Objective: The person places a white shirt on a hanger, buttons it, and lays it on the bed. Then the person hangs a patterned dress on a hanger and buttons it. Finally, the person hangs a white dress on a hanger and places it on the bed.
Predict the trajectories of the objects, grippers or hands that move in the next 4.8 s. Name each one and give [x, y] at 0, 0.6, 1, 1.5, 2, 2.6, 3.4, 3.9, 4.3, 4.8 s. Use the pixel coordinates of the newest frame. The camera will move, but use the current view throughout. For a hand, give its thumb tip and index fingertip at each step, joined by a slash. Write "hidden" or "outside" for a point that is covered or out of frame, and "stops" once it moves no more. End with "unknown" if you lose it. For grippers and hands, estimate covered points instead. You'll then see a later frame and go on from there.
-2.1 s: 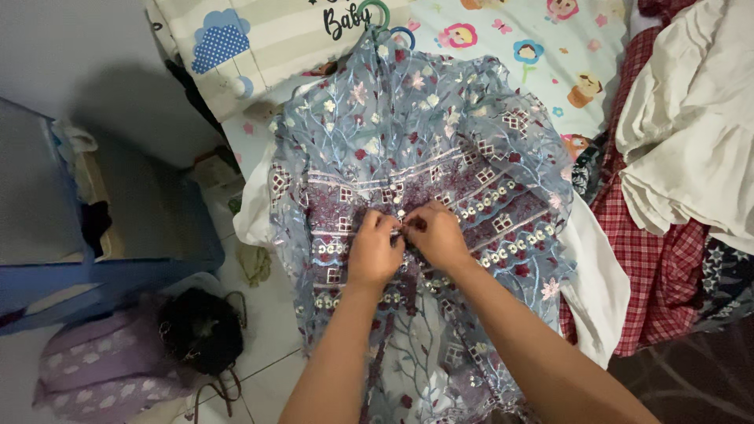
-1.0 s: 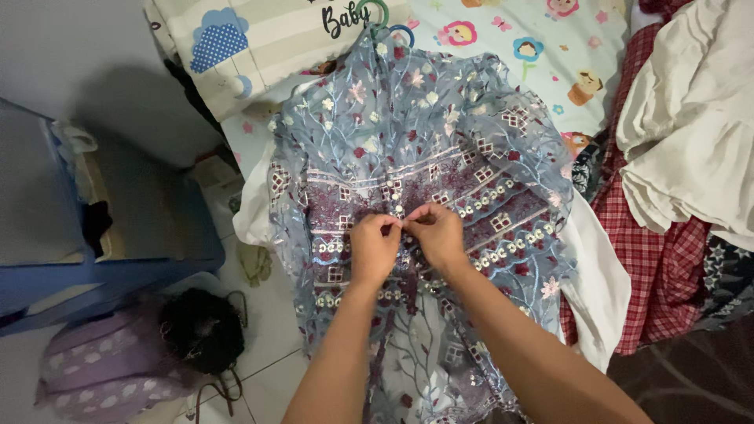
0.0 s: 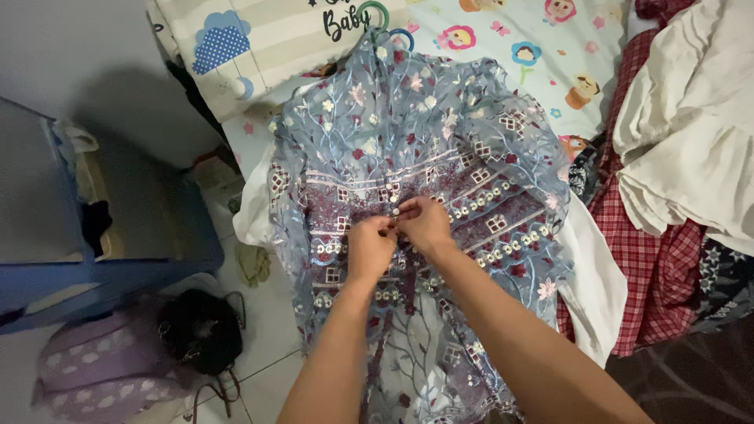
left hand: [394, 231]/[395, 223] [400, 252]/[395, 242] [395, 246]/[393, 241] [398, 245]/[397, 241] [401, 243]/[398, 239] [398, 248]/[395, 243] [394, 241]/[391, 232] [392, 238]/[388, 230] [396, 238]/[388, 232] [400, 265]/[394, 253]
right hand: [396, 224]/[401, 210] [415, 236]/[415, 229] [410, 248]/[413, 238] [411, 243]/[410, 240] [410, 239]/[408, 241] [405, 241]/[405, 237] [402, 239]/[411, 224] [397, 243]/[417, 232] [406, 245]/[411, 236] [412, 262]/[413, 253]

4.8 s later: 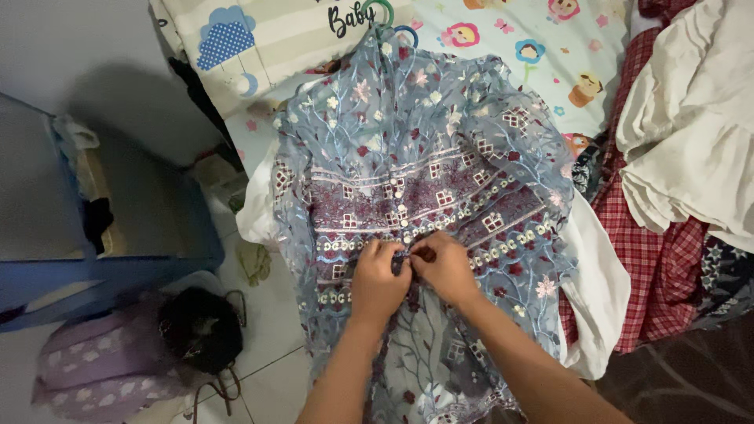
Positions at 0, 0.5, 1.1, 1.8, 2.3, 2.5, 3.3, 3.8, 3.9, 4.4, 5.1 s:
left hand: [404, 261]/[398, 249] [405, 252]/[403, 249] [400, 252]/[398, 247] [400, 245]/[397, 248] [404, 270]/[399, 263] [404, 264]/[402, 262] [409, 262]/[404, 259] [409, 259]/[407, 253] [408, 258]/[407, 253] [410, 257]/[407, 259] [405, 264]/[403, 261]

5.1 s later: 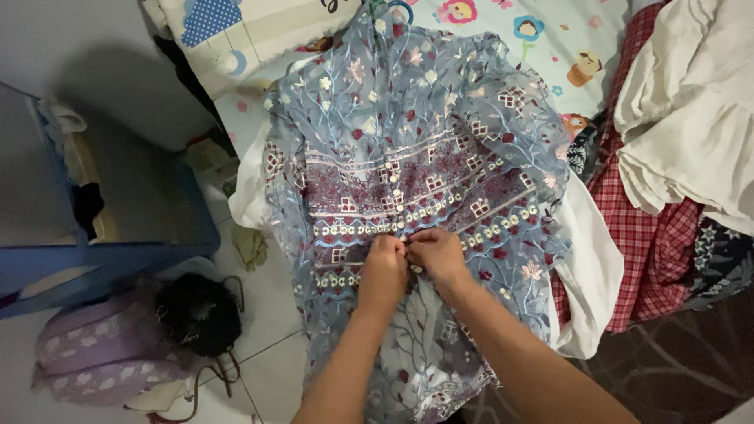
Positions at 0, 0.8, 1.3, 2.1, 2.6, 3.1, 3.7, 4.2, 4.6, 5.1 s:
left hand: [400, 250]/[398, 247] [400, 247]/[399, 243] [403, 247]/[398, 246] [404, 245]/[399, 246] [400, 239]/[399, 239] [404, 229]/[397, 235] [410, 263]/[397, 253] stops
right hand: [410, 245]/[410, 241] [407, 247]/[412, 237] [412, 248]/[415, 238] [407, 250]/[414, 251] [402, 241]/[410, 246] [410, 243]/[412, 240] [418, 256]/[420, 249] [413, 261]/[418, 259] [414, 257]/[415, 255] [414, 253]/[413, 253]

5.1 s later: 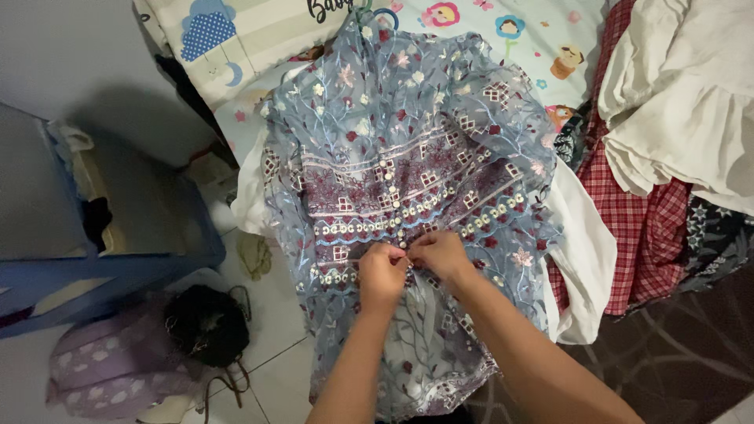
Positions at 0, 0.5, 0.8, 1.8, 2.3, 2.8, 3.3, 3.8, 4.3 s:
blue floral embroidered dress: [406, 199] [405, 199] [409, 199] [407, 197] [409, 196] [406, 195] [406, 197] [404, 204] [412, 173]
left hand: [406, 257]/[400, 253] [402, 253]/[400, 254] [403, 247]/[401, 249] [405, 264]/[404, 259] [409, 264]/[403, 262] [408, 265]/[402, 262] [408, 263]/[404, 270] [398, 297]/[381, 260] [414, 277]/[393, 230]
right hand: [412, 251]/[411, 252] [409, 256]/[413, 250] [414, 261]/[414, 245] [415, 267]/[418, 263] [416, 263]/[416, 260] [414, 259]/[414, 256] [410, 267]/[413, 260] [438, 277]/[433, 248] [455, 269]/[449, 231]

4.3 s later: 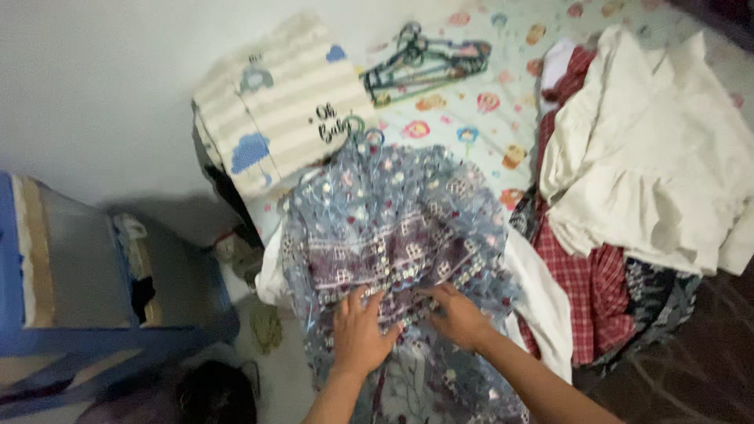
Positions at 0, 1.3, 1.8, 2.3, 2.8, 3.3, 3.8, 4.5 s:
black plastic hanger: [424, 66] [407, 83] [410, 86] [470, 78] [689, 111] outside outside [646, 135]
white ruffled dress: [648, 153] [648, 153] [648, 153] [648, 153] [648, 153] [648, 153] [655, 171] [598, 188]
left hand: [399, 326]/[381, 291] [380, 117]/[368, 87] [382, 114]/[371, 88] [421, 116]/[421, 78] [571, 134]/[588, 99] [660, 162]/[687, 113] [592, 169]/[584, 151] [558, 174]/[539, 166]
right hand: [434, 320]/[425, 289] [434, 120]/[441, 84] [433, 118]/[447, 89] [491, 129]/[509, 96] [683, 181]/[738, 144] outside outside [648, 195]/[674, 171]

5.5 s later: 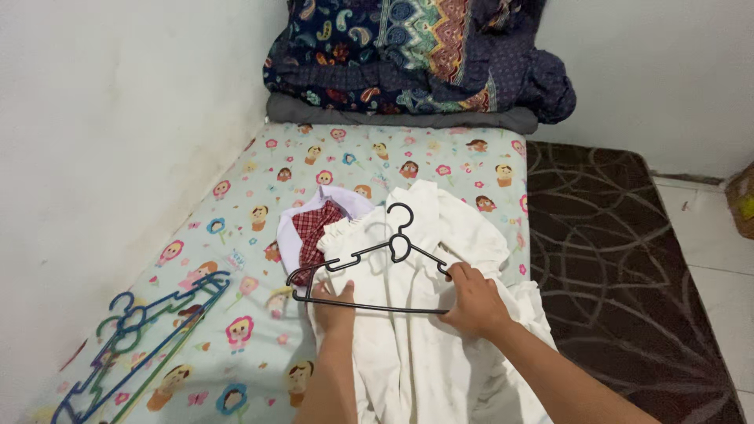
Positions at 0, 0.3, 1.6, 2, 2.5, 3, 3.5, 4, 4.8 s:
black plastic hanger: [392, 272] [376, 250] [380, 334] [344, 395] [408, 397] [435, 156] outside outside outside
white ruffled dress: [422, 320] [423, 331] [404, 403] outside outside [413, 374] [439, 344] [431, 327] [412, 354]
left hand: [351, 286]/[329, 280] [368, 304]/[369, 290] [330, 409]/[340, 387] outside outside [284, 272]/[285, 255] [258, 83]/[213, 81] [253, 12]/outside outside
right hand: [442, 315]/[448, 277] [425, 303]/[436, 260] outside/[460, 371] outside/[428, 398] outside/[503, 395] [593, 284]/[652, 182] [726, 203]/outside [734, 215]/outside outside

